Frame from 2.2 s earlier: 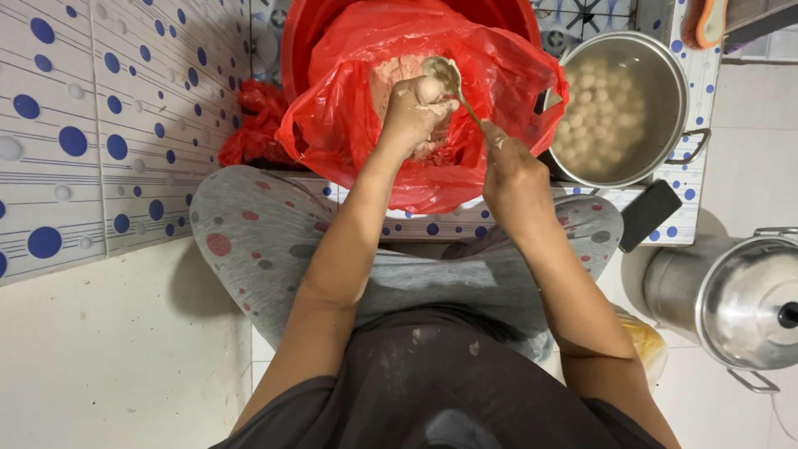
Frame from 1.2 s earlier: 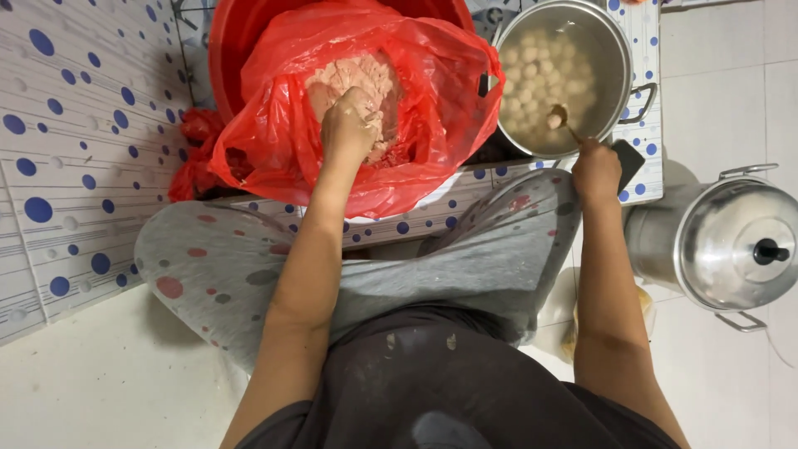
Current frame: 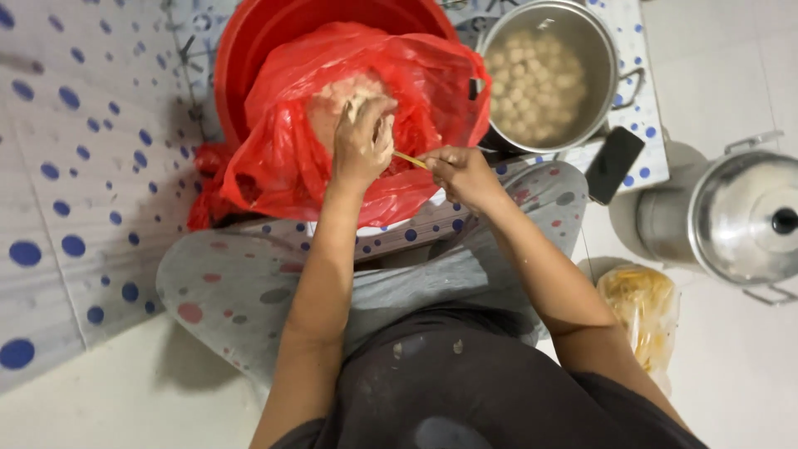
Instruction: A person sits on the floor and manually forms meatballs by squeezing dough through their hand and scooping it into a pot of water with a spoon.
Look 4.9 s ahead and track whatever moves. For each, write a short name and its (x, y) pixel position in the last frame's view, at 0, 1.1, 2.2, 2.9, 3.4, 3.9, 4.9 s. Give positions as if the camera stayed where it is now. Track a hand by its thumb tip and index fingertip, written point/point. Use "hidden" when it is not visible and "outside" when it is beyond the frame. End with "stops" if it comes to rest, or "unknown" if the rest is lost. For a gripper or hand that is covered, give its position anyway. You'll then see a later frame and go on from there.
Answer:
gold spoon: (401, 156) (539, 105) (526, 104) (402, 94) (378, 127) (522, 104) (543, 87)
pale meatball: hidden hidden (344, 111) (354, 111) (364, 120) (504, 83) hidden
left hand: (390, 116)/(397, 105) (360, 102)/(357, 107) (378, 113)/(360, 107) (390, 118)/(374, 107) (384, 131)/(373, 124) (367, 146)/(364, 135) (344, 135)/(364, 115)
right hand: (431, 160)/(422, 158) (544, 142)/(540, 132) (534, 142)/(529, 137) (459, 137)/(437, 118) (415, 154)/(400, 144) (550, 133)/(546, 131) (552, 127)/(551, 121)

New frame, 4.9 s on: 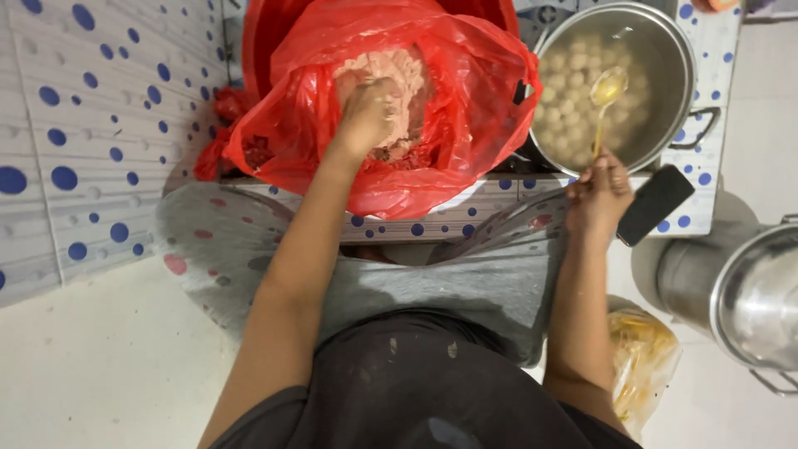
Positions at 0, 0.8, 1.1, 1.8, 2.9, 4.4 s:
gold spoon: (602, 110) (598, 112) (594, 113) (592, 125) (508, 149) (500, 138)
left hand: (374, 115)/(399, 99) (415, 148)/(404, 131) (401, 152)/(398, 125) (352, 87)/(340, 55) (396, 100)/(376, 86) (413, 90)/(382, 95)
right hand: (600, 157)/(601, 150) (593, 155)/(593, 145) (591, 154)/(588, 144) (587, 166)/(587, 153) (511, 195)/(507, 179) (508, 185)/(503, 170)

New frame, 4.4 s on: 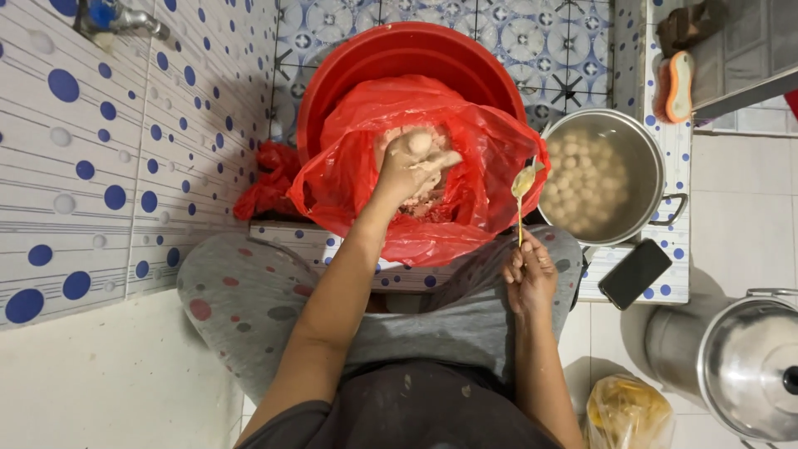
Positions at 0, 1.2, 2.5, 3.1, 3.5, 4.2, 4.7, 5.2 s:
gold spoon: (520, 203) (466, 151) (574, 178) (575, 184) (563, 165) (566, 165) (568, 165) (569, 155)
pale meatball: (419, 142) (428, 154) (561, 170) hidden hidden hidden hidden hidden
left hand: (461, 158)/(435, 160) (456, 167)/(444, 152) (416, 200)/(416, 193) (439, 164)/(442, 166) (429, 161)/(417, 153) (443, 169)/(430, 148) (449, 155)/(443, 157) (454, 167)/(434, 138)
right hand: (527, 243)/(522, 230) (506, 196)/(493, 177) (590, 198)/(584, 191) (555, 215)/(562, 204) (551, 202)/(557, 191) (551, 204)/(558, 194) (552, 202)/(559, 193) (559, 199)/(567, 192)

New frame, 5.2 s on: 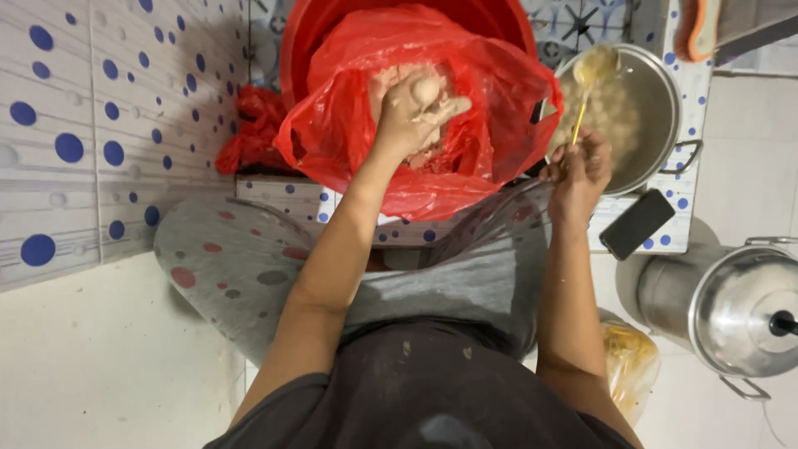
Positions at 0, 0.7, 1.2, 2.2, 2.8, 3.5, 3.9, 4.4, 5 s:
gold spoon: (586, 92) (463, 98) (479, 140) (600, 127) (486, 126) (479, 126) (480, 125) (496, 119) (469, 95)
pale meatball: (425, 90) (428, 99) (460, 124) hidden hidden hidden hidden hidden hidden
pale meatball: hidden hidden hidden hidden (391, 93) (399, 92) (410, 91) (428, 91) (425, 99)
left hand: (457, 108)/(435, 74) (452, 110)/(453, 108) (438, 124)/(439, 123) (449, 143)/(433, 135) (427, 108)/(408, 90) (428, 104)/(414, 88) (429, 84)/(430, 75) (458, 95)/(450, 88) (451, 112)/(452, 108)
right hand: (572, 143)/(580, 135) (508, 148)/(500, 129) (515, 173)/(509, 165) (611, 174)/(607, 162) (499, 165)/(494, 157) (494, 163)/(489, 155) (493, 162)/(488, 154) (509, 161)/(505, 151) (514, 152)/(502, 127)

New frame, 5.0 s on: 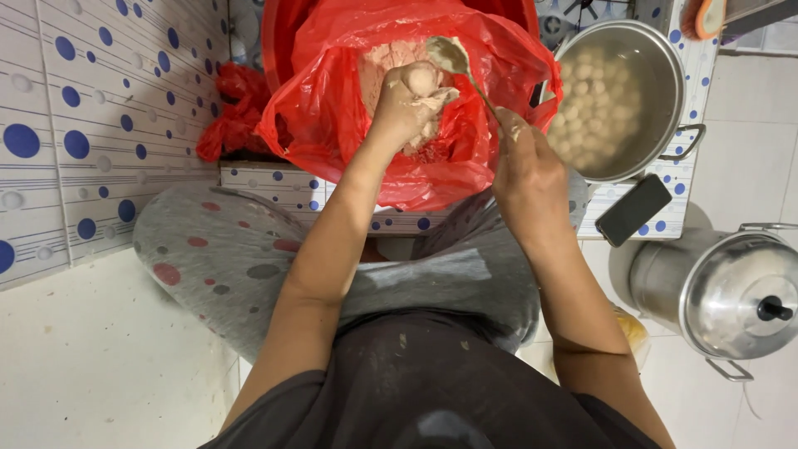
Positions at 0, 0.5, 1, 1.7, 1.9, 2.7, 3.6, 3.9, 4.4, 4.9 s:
gold spoon: (469, 77) (458, 118) (641, 122) (503, 125) (452, 140) (503, 109) (497, 106) (497, 105) (497, 105) (514, 88)
pale meatball: (420, 80) (438, 104) (629, 104) hidden hidden hidden hidden hidden hidden hidden
left hand: (448, 95)/(449, 91) (433, 108)/(434, 104) (416, 107)/(415, 109) (442, 54)/(441, 49) (447, 68)/(447, 72) (439, 93)/(432, 71) (457, 83)/(450, 85) (447, 90)/(442, 92) (457, 88)/(446, 71) (440, 62)/(449, 76)
right hand: (515, 141)/(504, 113) (493, 149)/(485, 149) (647, 161)/(639, 150) (534, 161)/(524, 156) (484, 168)/(474, 163) (516, 148)/(511, 140) (511, 145)/(505, 136) (512, 145)/(505, 136) (510, 144)/(505, 136) (533, 137)/(526, 125)

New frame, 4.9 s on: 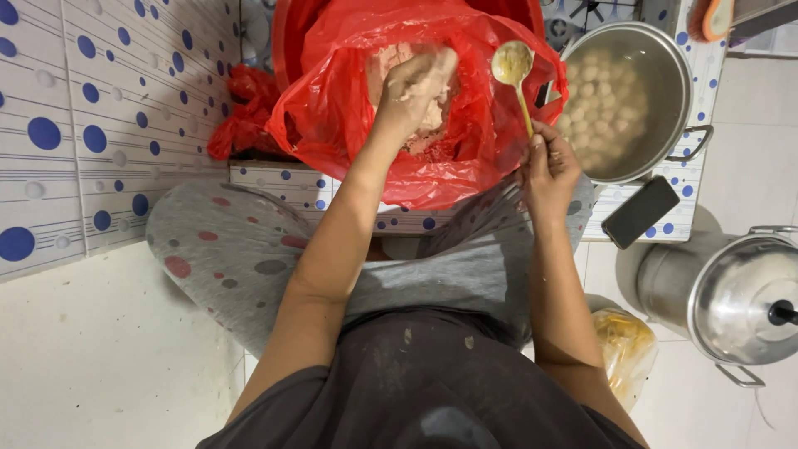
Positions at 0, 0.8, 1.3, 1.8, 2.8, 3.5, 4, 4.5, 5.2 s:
gold spoon: (519, 87) (455, 99) (628, 97) (679, 85) (500, 118) (500, 107) stops
pale meatball: hidden (432, 88) (615, 79) (679, 66) hidden hidden hidden hidden hidden
left hand: (445, 61)/(454, 76) (442, 100)/(439, 98) (428, 109)/(426, 87) (422, 110)/(418, 78) (408, 74)/(403, 68) (452, 87)/(442, 79) (433, 75)/(437, 85) (453, 85)/(434, 91) (456, 86)/(438, 82)
right hand: (537, 136)/(530, 124) (488, 146)/(477, 132) (639, 143)/(633, 136) (670, 124)/(669, 112) (529, 152)/(518, 146) (515, 143)/(508, 133) (515, 142)/(509, 135) (515, 141)/(508, 134) (520, 141)/(516, 135)

